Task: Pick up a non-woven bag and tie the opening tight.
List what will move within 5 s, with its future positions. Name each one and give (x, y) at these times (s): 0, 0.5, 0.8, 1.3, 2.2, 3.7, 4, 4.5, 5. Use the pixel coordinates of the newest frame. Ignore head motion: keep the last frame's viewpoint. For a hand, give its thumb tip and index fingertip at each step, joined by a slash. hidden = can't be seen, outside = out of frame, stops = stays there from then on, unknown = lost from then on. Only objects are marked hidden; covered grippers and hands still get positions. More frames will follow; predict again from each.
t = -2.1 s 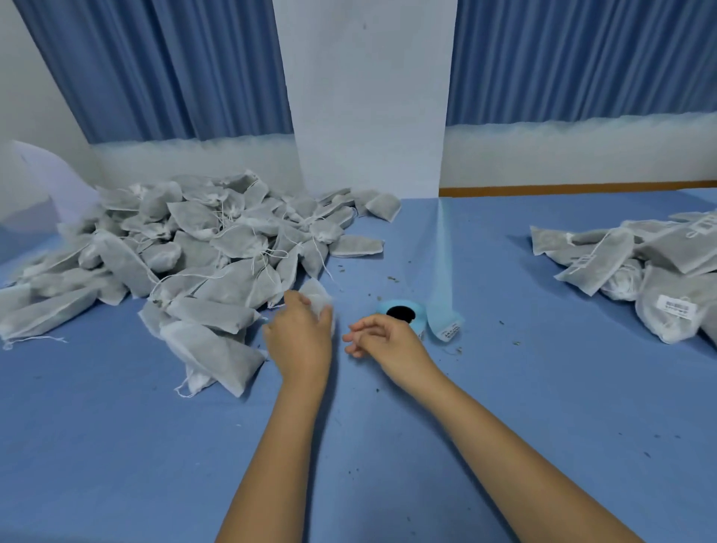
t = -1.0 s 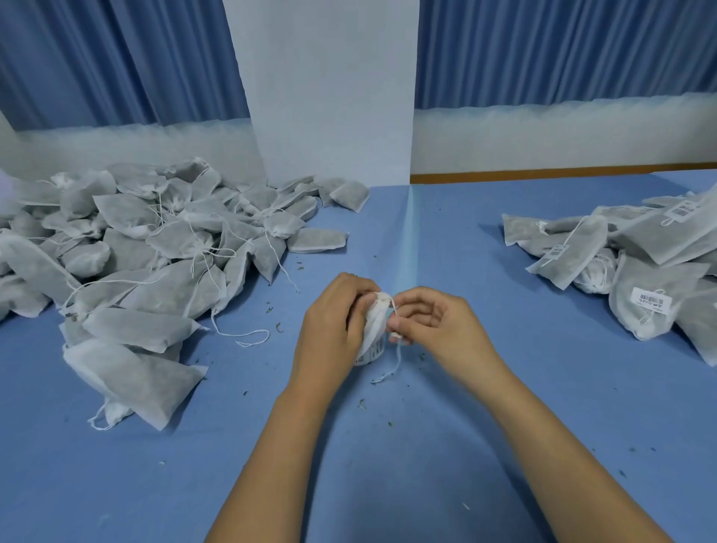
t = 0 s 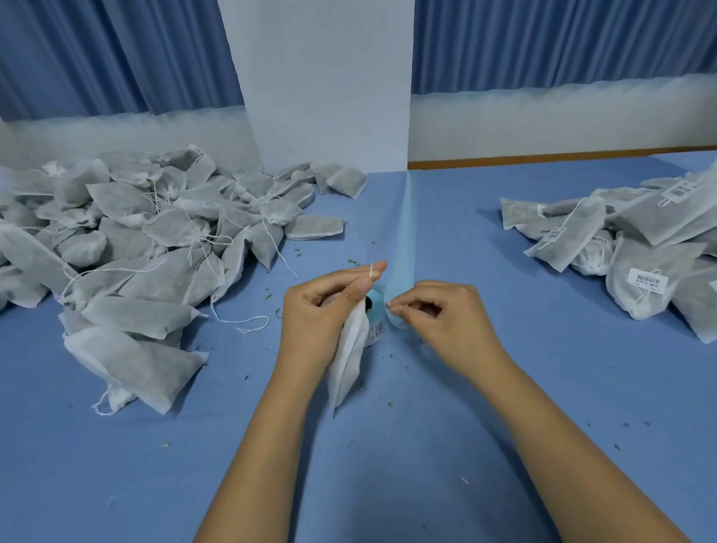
white non-woven drawstring bag: (348, 353) (356, 365) (352, 358) (358, 365) (357, 367) (361, 285) (341, 285) (340, 264) (386, 277)
roll of barcode labels with blue backing strip: (374, 316) (374, 316) (374, 316) (374, 316) (374, 316) (374, 316) (374, 316) (366, 318) (378, 349)
left hand: (373, 280)/(382, 275) (403, 323)/(404, 326) (377, 289)/(382, 293) (384, 293)/(387, 303) (375, 277)/(401, 290) (373, 275)/(361, 267) (339, 274)/(296, 237) (327, 292)/(353, 276) (373, 302)/(397, 300)
right hand: (395, 307)/(389, 309) (407, 290)/(409, 296) (386, 309)/(386, 316) (393, 289)/(398, 294) (398, 296)/(399, 305) (383, 302)/(383, 303) (429, 306)/(417, 278) (400, 326)/(411, 323) (398, 298)/(392, 301)

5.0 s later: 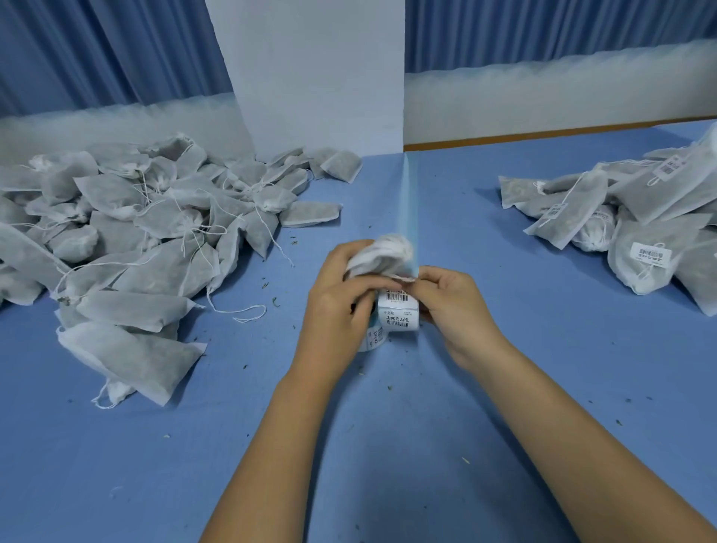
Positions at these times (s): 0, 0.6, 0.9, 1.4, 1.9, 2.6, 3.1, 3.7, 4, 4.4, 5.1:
white non-woven drawstring bag: (381, 260) (363, 255) (356, 253) (367, 261) (363, 262) (257, 244) (368, 259) (351, 251) (336, 243) (383, 296) (388, 302)
roll of barcode labels with blue backing strip: (372, 333) (366, 328) (363, 327) (367, 332) (365, 333) (357, 320) (363, 324) stops
white barcode sticker: (397, 294) (388, 284) (382, 283) hidden hidden (302, 250) (402, 270) (415, 258) (420, 253) (413, 264) (396, 284)
left hand: (369, 286)/(394, 283) (382, 288)/(381, 274) (378, 284)/(374, 270) (379, 285)/(384, 284) (375, 286)/(385, 287) (279, 246)/(285, 242) (390, 270)/(386, 260) (389, 271)/(368, 253) (344, 256)/(351, 248) (392, 285)/(389, 243) (398, 290)/(401, 252)
right hand: (395, 281)/(389, 284) (391, 289)/(390, 282) (391, 295)/(387, 279) (389, 292)/(389, 287) (387, 309)/(388, 298) (403, 293)/(422, 285) (405, 245)/(384, 286) (395, 266)/(391, 294) (438, 260)/(433, 270) (424, 252)/(436, 275) (381, 292)/(419, 288)

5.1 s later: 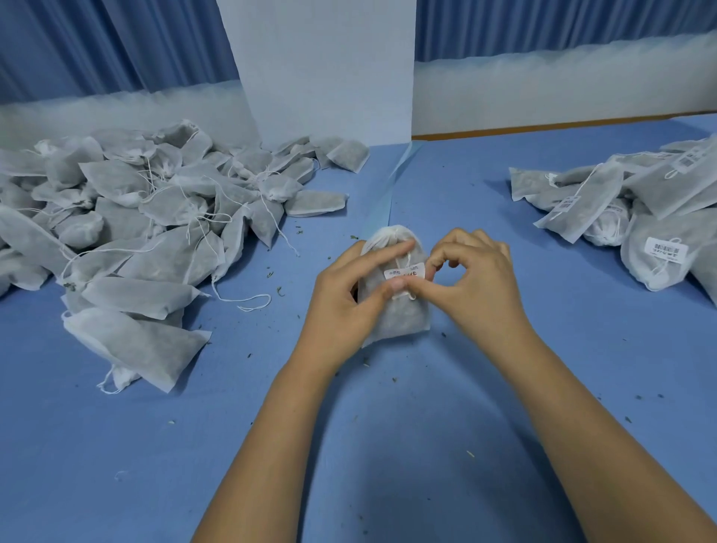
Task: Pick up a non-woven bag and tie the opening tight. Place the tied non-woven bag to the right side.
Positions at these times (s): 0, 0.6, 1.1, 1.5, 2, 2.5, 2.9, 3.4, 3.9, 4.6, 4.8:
white non-woven drawstring bag: (394, 293) (403, 279) (562, 269) outside (713, 196) stops
white non-woven drawstring bag: (139, 347) (139, 347) (139, 347) (139, 347) (139, 347) (139, 347) (154, 317) (194, 300) (360, 257) (383, 260) (385, 261)
white barcode sticker: (404, 274) (418, 261) (698, 267) outside outside stops
left hand: (405, 280)/(410, 242) (406, 271)/(390, 213) (569, 233)/(552, 258) (681, 204)/(650, 201) (540, 251)/(562, 246) (211, 314)/(200, 302) (170, 340)/(161, 333) (184, 327)/(158, 300) (356, 257)/(348, 253) (402, 232)/(395, 243) (405, 239)/(394, 250)
right hand: (388, 282)/(427, 280) (413, 265)/(415, 269) (585, 297)/(566, 296) outside (532, 280)/(522, 273) (247, 355)/(229, 351) (192, 347)/(186, 358) (197, 327)/(213, 308) (352, 235)/(343, 240) (406, 257)/(396, 251) (412, 248)/(410, 247)

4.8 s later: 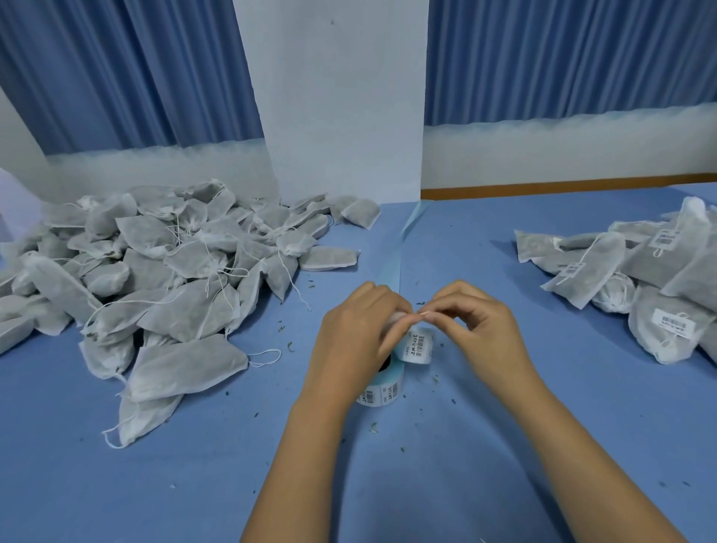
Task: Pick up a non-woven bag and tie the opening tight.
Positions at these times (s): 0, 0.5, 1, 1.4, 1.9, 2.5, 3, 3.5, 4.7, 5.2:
white non-woven drawstring bag: (394, 322) (378, 387) (387, 343) (369, 327) (362, 324) (375, 368) (356, 382) (368, 358) (376, 277) (409, 302)
white barcode sticker: (417, 346) (417, 346) (417, 346) (417, 346) (417, 346) (417, 346) (417, 346) hidden (412, 328) (415, 346)
left hand: (416, 307)/(404, 316) (418, 316)/(422, 323) (432, 334)/(439, 329) (412, 306)/(420, 305) (398, 297)/(401, 303) (421, 311)/(426, 318) (397, 298)/(405, 321) (352, 293)/(365, 275) (369, 313)/(387, 312) (418, 332)/(418, 330)
right hand: (421, 314)/(420, 315) (436, 301)/(435, 303) (435, 308)/(429, 310) (420, 316)/(420, 320) (410, 328)/(411, 326) (426, 312)/(430, 321) (468, 293)/(470, 299) (401, 333)/(403, 340) (421, 347)/(425, 345) (421, 332)/(415, 338)

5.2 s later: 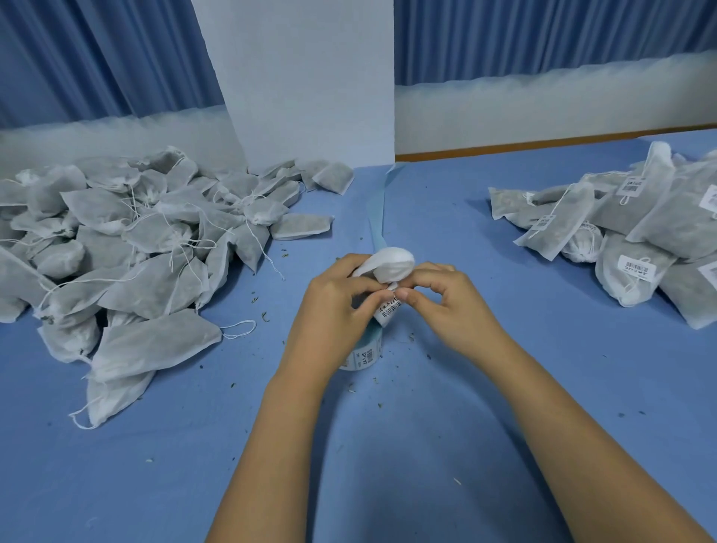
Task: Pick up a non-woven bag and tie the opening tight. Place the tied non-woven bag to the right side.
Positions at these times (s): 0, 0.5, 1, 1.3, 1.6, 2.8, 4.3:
white non-woven drawstring bag: (384, 265) (356, 240) (339, 246) (371, 265) (386, 263) (494, 291) (671, 231)
white non-woven drawstring bag: (155, 344) (155, 344) (155, 344) (155, 344) (155, 344) (155, 344) (121, 354)
white barcode sticker: (388, 305) (408, 278) (430, 249) (406, 258) (396, 274) (518, 279) hidden
left hand: (390, 290)/(390, 289) (359, 255)/(359, 248) (347, 246)/(353, 232) (383, 274)/(381, 228) (399, 289)/(409, 238) (477, 254)/(452, 233) (211, 316)/(212, 297)
right hand: (394, 290)/(387, 297) (390, 272)/(392, 282) (439, 250)/(430, 264) (407, 259)/(413, 278) (391, 275)/(402, 289) (503, 289)/(495, 296) (252, 344)/(244, 325)

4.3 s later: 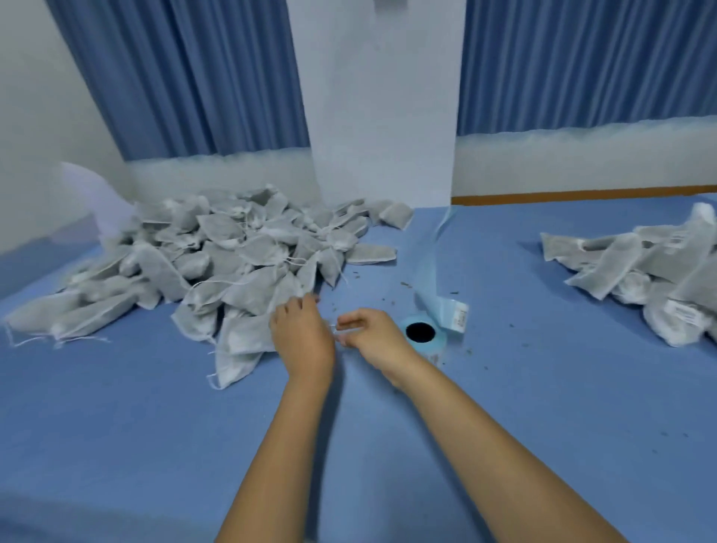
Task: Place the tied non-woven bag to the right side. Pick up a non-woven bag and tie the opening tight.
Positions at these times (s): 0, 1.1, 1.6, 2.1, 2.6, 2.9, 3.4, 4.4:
white non-woven drawstring bag: (255, 333) (370, 304) (454, 274) (439, 329) (437, 347) (428, 348) (425, 339) (440, 343)
left hand: (314, 314)/(313, 300) (365, 282)/(361, 265) (443, 297)/(464, 256) (449, 288)/(463, 285) (459, 289)/(461, 308) (459, 289)/(461, 302) (432, 282)/(440, 275) (461, 291)/(470, 292)
right hand: (343, 339)/(337, 324) (376, 285)/(379, 299) (450, 274)/(452, 262) (456, 289)/(455, 283) (475, 280)/(472, 280) (496, 272)/(492, 276) (452, 301)/(451, 297) (473, 283)/(470, 283)

